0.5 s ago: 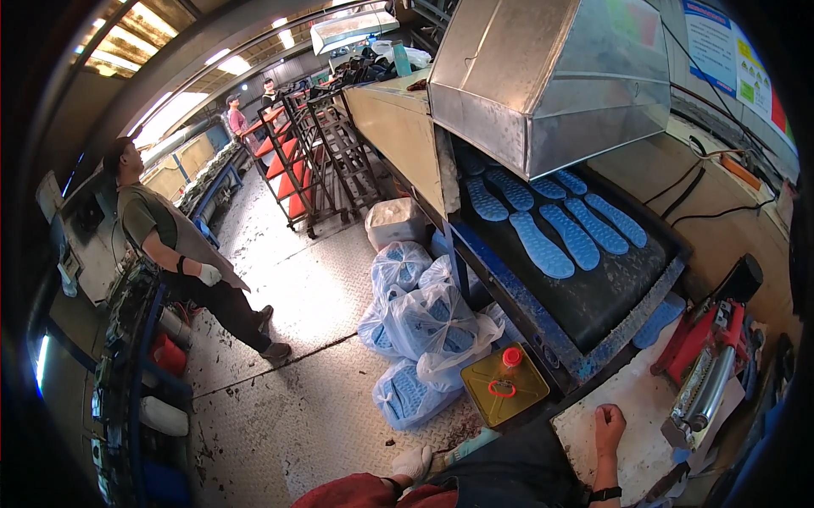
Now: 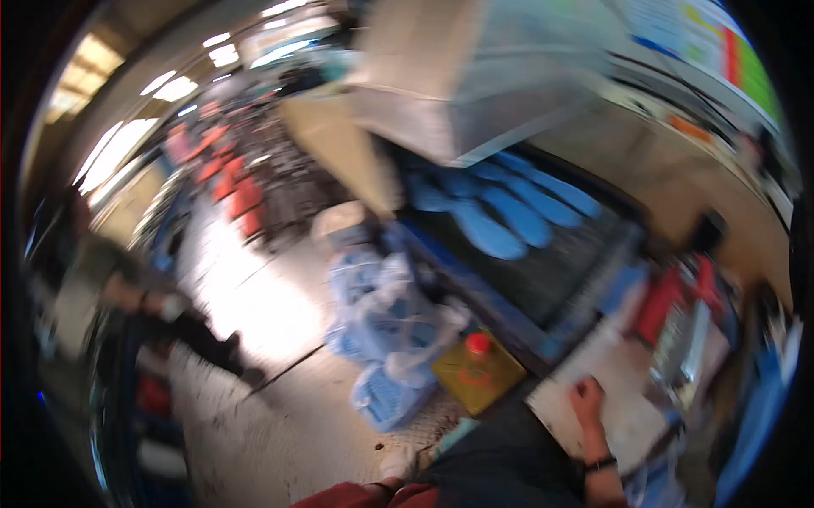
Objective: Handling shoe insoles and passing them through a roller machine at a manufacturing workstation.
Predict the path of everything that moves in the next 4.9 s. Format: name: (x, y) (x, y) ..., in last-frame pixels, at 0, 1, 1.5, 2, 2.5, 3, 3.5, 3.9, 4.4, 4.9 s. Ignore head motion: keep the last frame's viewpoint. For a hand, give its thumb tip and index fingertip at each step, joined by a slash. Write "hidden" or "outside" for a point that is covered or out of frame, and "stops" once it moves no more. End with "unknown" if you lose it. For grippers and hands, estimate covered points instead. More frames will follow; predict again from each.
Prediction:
left hand: (416, 455)/(410, 454) (417, 441)/(410, 419) (473, 409)/(468, 402) (601, 407)/(623, 392) (250, 251)/(222, 231) (377, 370)/(364, 364) (430, 456)/(427, 445) (429, 458)/(427, 447) (432, 451)/(427, 447) (440, 447)/(431, 442)
right hand: (572, 388)/(578, 389) (575, 386)/(577, 385) (584, 396)/(584, 400) (607, 428)/(607, 425) (606, 414)/(605, 409) (606, 416)/(606, 412) (605, 419)/(605, 413) (604, 420)/(604, 414) (606, 421)/(606, 417) (605, 429)/(606, 426)

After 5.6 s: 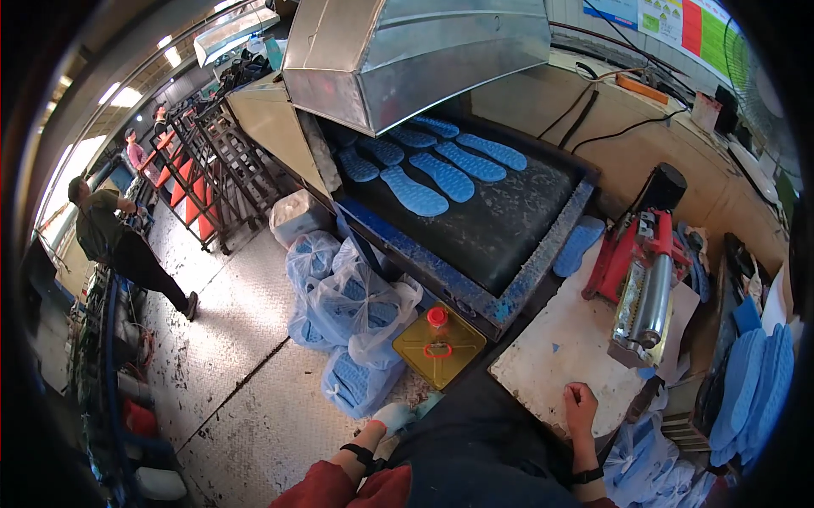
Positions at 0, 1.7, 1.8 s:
left hand: (416, 420)/(409, 418) (489, 371)/(521, 352) (503, 372)/(536, 355)
right hand: (567, 391)/(569, 390) (617, 446)/(611, 449) (616, 459)/(610, 461)

